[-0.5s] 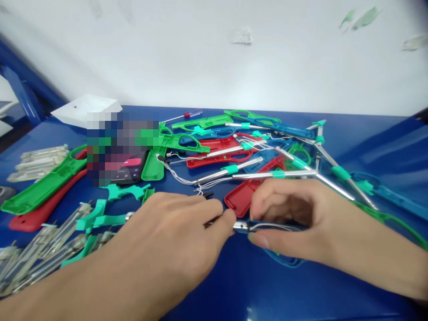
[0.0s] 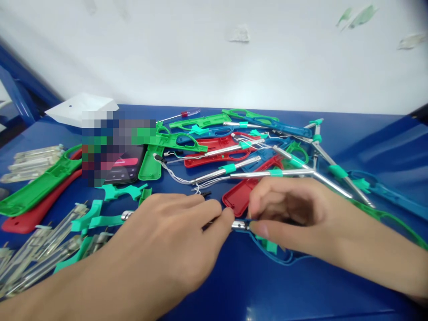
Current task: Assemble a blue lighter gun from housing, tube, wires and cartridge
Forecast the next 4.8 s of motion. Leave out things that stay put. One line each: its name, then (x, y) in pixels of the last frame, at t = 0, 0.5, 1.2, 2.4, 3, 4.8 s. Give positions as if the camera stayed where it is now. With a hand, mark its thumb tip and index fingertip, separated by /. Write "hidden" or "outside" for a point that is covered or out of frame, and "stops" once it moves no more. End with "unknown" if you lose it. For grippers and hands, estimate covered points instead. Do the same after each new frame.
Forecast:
silver metal tube with white wires: (214, 224) (213, 223) (212, 224) (207, 230) stops
blue lighter housing half: (286, 243) (286, 243) (286, 243) (286, 243) (301, 252) (296, 251)
left hand: (202, 216)/(223, 233) (208, 220)/(225, 231) (209, 219)/(223, 234) (211, 239)/(233, 231) (206, 233)/(230, 241) (211, 226)/(232, 234)
right hand: (247, 244)/(256, 225) (246, 241)/(252, 234) (244, 235)/(245, 231) (304, 253)/(300, 227) (289, 275)/(279, 238) (291, 274)/(280, 241)

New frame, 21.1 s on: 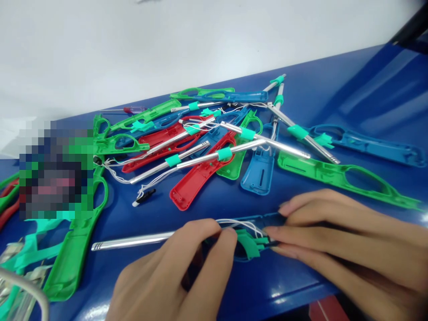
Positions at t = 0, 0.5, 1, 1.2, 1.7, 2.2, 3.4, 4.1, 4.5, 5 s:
silver metal tube with white wires: hidden hidden (161, 234) (162, 233) (159, 233) (155, 232) (151, 236) (145, 235) (149, 234) (155, 227)
blue lighter housing half: (267, 229) (268, 227) (268, 227) (269, 226) (269, 227) (262, 230) (257, 235) (255, 232) (261, 231) (265, 227)
right hand: (292, 248)/(268, 240) (294, 251)/(269, 239) (294, 250)/(269, 238) (293, 246)/(268, 234) (291, 245)/(267, 235) (275, 263)/(259, 231) (258, 240)/(247, 227) (250, 242)/(240, 228) (274, 256)/(268, 213) (276, 238)/(266, 229)

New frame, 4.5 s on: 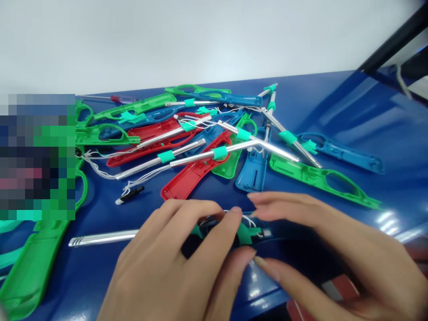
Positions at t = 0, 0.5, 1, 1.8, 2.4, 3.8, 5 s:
silver metal tube with white wires: (139, 234) (146, 227) (148, 223) (150, 224) (150, 223) stops
blue lighter housing half: (257, 229) (259, 225) (259, 227) (263, 231) (262, 231) (263, 231) (266, 228)
left hand: (242, 239)/(241, 223) (254, 236)/(252, 221) (227, 236)/(234, 227) (228, 249)/(231, 228) (231, 246)/(237, 225) (219, 240)/(238, 227) (224, 267)/(241, 227)
right hand: (267, 253)/(262, 212) (268, 236)/(259, 227) (266, 232)/(257, 227) (264, 230)/(269, 226) (262, 229)/(268, 222) (272, 240)/(276, 254) (289, 260)/(271, 242)

